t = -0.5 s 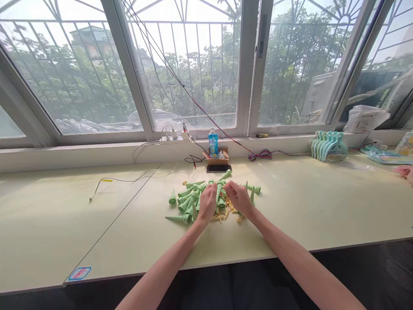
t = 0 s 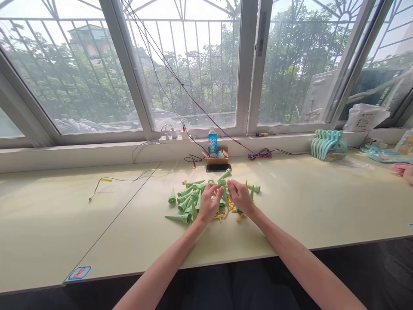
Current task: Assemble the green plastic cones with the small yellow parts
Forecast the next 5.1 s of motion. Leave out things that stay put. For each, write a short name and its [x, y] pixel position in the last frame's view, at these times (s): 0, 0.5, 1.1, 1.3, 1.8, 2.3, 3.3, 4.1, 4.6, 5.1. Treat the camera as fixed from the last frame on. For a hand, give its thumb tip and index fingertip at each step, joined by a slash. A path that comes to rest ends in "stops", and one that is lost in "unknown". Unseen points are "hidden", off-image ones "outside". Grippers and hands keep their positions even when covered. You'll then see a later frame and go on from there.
left hand: [223, 188]/[224, 193] [220, 186]/[222, 187] [211, 182]/[223, 197] [214, 183]/[218, 198] [219, 187]/[227, 184] [221, 188]/[223, 181] [225, 190]/[225, 189] [212, 182]/[214, 195] [220, 186]/[226, 189] [224, 190]/[229, 182]

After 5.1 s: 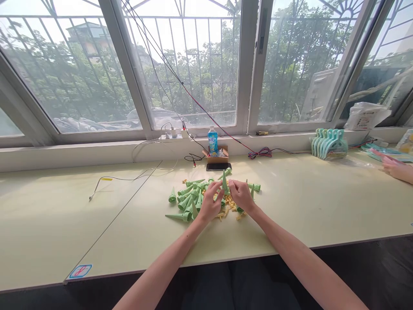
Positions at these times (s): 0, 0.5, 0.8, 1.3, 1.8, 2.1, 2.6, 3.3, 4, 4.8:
left hand: [224, 189]/[229, 181] [221, 186]/[226, 182] [217, 184]/[225, 192] [218, 184]/[224, 198] [217, 184]/[223, 200] [218, 183]/[223, 197] [217, 183]/[222, 186] [219, 188]/[218, 186] [218, 188]/[217, 191] [223, 190]/[225, 194]
right hand: [229, 180]/[234, 192] [223, 186]/[233, 194] [222, 189]/[232, 196] [220, 193]/[230, 199] [219, 193]/[228, 199] [219, 193]/[227, 197] [221, 188]/[225, 192] [228, 185]/[228, 189] [228, 197]/[230, 200] [229, 198]/[230, 203]

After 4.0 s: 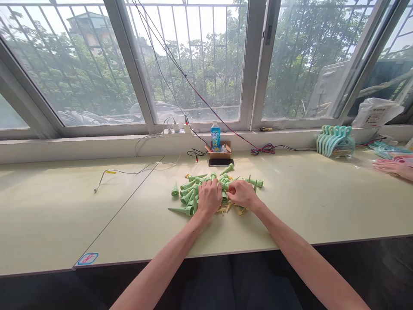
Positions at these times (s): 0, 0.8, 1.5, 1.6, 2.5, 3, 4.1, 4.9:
left hand: [220, 184]/[219, 186] [225, 185]/[227, 190] [223, 185]/[225, 184] [225, 186]/[226, 184] [225, 186]/[226, 184] [225, 184]/[227, 183] [219, 190]/[221, 182] [217, 190]/[219, 186]
right hand: [230, 193]/[232, 196] [230, 193]/[232, 198] [227, 185]/[229, 190] [228, 182]/[229, 186] [226, 181]/[228, 185] [225, 180]/[229, 186] [229, 176]/[230, 183] [229, 177]/[229, 183]

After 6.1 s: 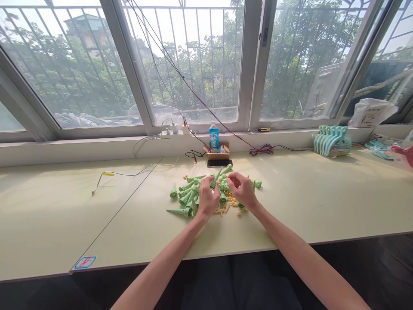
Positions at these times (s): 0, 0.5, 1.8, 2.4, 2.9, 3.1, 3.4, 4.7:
left hand: [217, 185]/[216, 178] [217, 185]/[216, 173] [222, 185]/[223, 176] stops
right hand: [228, 179]/[227, 181] [227, 180]/[226, 180] [225, 181]/[223, 182] [224, 181]/[223, 184] [223, 183]/[223, 183] [223, 183]/[223, 186] [224, 181]/[226, 189] [224, 180]/[229, 190]

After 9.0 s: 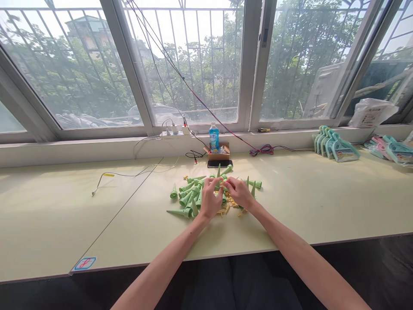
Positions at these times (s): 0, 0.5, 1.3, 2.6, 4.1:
green plastic cone: [219, 176] [218, 176] [219, 175] [222, 180] [236, 171]
small yellow plastic part: [223, 182] [223, 181] [224, 181] [227, 176] [239, 171]
left hand: [221, 187]/[224, 179] [221, 187]/[224, 179] [222, 187]/[225, 180] [225, 190]/[226, 176] [224, 193]/[228, 192]
right hand: [225, 182]/[227, 189] [224, 183]/[225, 187] [226, 182]/[230, 190] [229, 176]/[226, 179] [235, 166]/[238, 169]

